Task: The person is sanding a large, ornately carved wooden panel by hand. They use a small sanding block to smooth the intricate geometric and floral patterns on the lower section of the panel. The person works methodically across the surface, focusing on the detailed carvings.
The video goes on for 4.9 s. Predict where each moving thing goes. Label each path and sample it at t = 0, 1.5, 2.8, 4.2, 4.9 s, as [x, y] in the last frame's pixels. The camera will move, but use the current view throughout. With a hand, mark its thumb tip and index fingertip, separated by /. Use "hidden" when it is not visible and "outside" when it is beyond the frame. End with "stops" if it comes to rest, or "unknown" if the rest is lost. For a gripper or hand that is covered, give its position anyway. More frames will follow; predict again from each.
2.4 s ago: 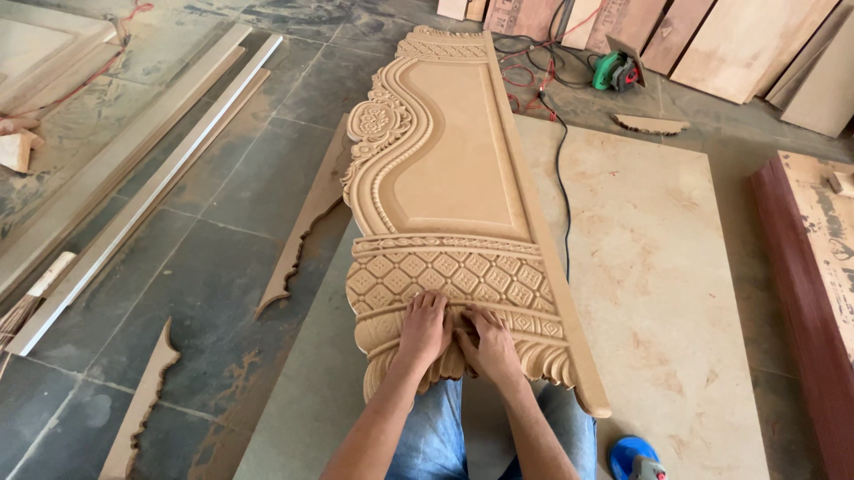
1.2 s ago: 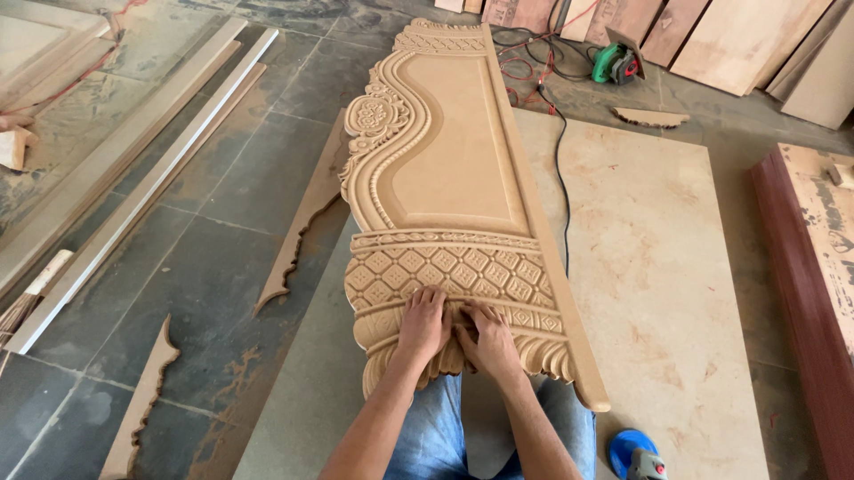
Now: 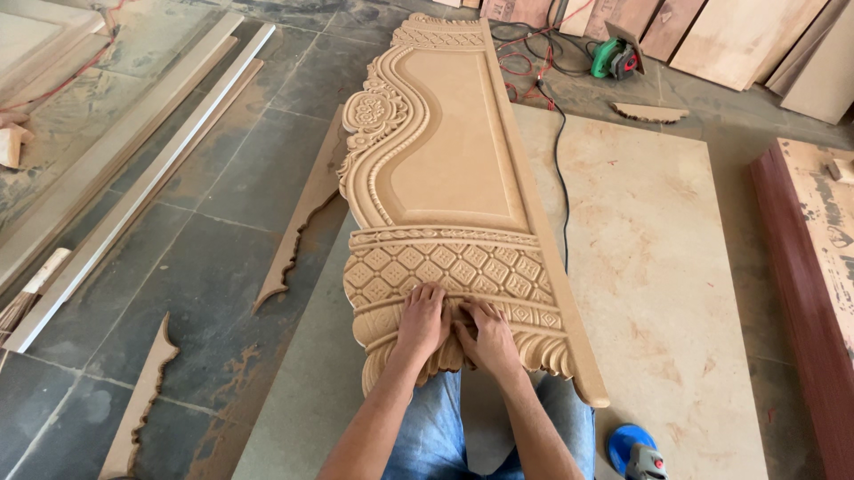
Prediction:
left hand: [445, 307]/[440, 292] [472, 306]/[462, 306] [491, 316]/[479, 326] [508, 313]/[515, 286] [499, 314]/[497, 280]
right hand: [458, 325]/[464, 304] [465, 324]/[473, 295] [475, 317]/[477, 297] [490, 320]/[481, 309] [485, 317]/[519, 277]

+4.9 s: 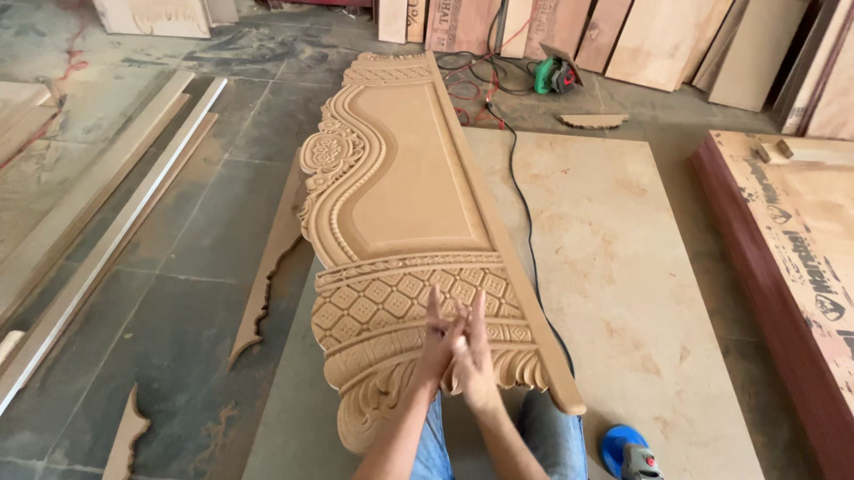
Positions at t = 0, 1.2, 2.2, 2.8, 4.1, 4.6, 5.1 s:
left hand: [472, 332]/[465, 299] [457, 313]/[470, 300] [442, 304]/[461, 305] [463, 307]/[475, 317] [459, 308]/[470, 293] [459, 303]/[474, 300] [471, 325]/[473, 308]
right hand: [455, 338]/[484, 294] [522, 316]/[482, 287] [456, 341]/[449, 328] [456, 339]/[453, 330] [462, 331]/[454, 313] [455, 334]/[452, 318] [481, 326]/[464, 299]

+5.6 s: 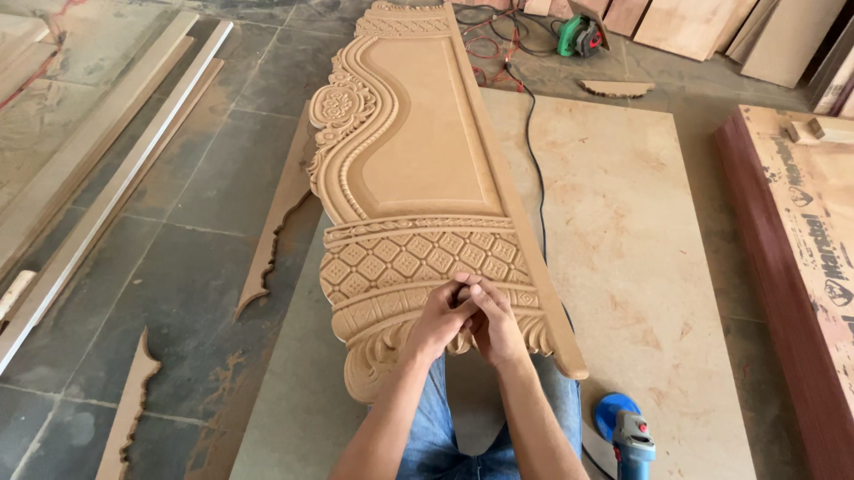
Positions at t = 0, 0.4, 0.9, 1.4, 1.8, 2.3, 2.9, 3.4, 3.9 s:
left hand: [479, 297]/[481, 294] [486, 300]/[489, 286] [483, 296]/[487, 288] [446, 268]/[462, 259] [456, 267]/[472, 263] [453, 271]/[485, 275] [449, 267]/[478, 271] [446, 264]/[475, 257] [448, 268]/[487, 263]
right hand: [476, 287]/[460, 276] [503, 281]/[476, 269] [504, 280]/[473, 265] [457, 305]/[457, 281] [447, 305]/[458, 291] [453, 309]/[447, 310] [452, 315]/[453, 290] [454, 308]/[452, 305] [476, 308]/[458, 298]

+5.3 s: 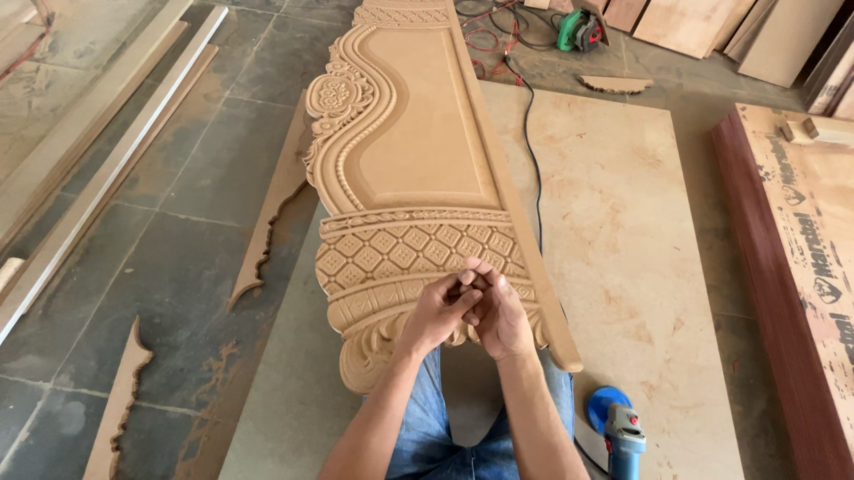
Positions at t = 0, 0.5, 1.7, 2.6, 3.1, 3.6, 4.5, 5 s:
left hand: [478, 293]/[481, 290] [481, 299]/[489, 299] [479, 293]/[485, 285] [480, 299]/[490, 293] [482, 300]/[486, 294] [470, 285]/[483, 268] [459, 285]/[493, 286] [470, 305]/[494, 298]
right hand: [504, 276]/[471, 262] [513, 274]/[475, 262] [518, 269]/[482, 254] [514, 270]/[479, 253] [507, 271]/[475, 259] [498, 284]/[452, 280] [499, 290]/[460, 301] [511, 291]/[476, 314]

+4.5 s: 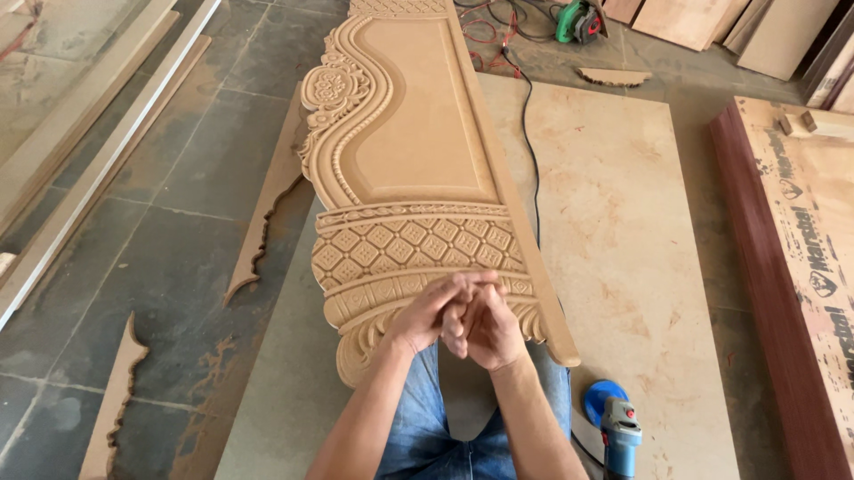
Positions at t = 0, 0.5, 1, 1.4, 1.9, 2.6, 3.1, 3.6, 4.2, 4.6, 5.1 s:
left hand: [455, 280]/[489, 280] [466, 300]/[491, 293] [478, 303]/[494, 288] [465, 281]/[474, 267] [496, 293]/[506, 317] [464, 279]/[474, 262] [467, 297]/[492, 271] [471, 292]/[489, 263] [457, 277]/[472, 283] [459, 279]/[479, 283] [458, 270]/[468, 295]
right hand: [496, 285]/[457, 297] [508, 286]/[472, 309] [483, 288]/[451, 300] [474, 287]/[463, 277] [496, 284]/[453, 270] [487, 282]/[463, 284] [476, 295]/[444, 312] [478, 285]/[457, 305] [468, 295]/[448, 309] [464, 296]/[450, 307] [458, 291]/[453, 296]

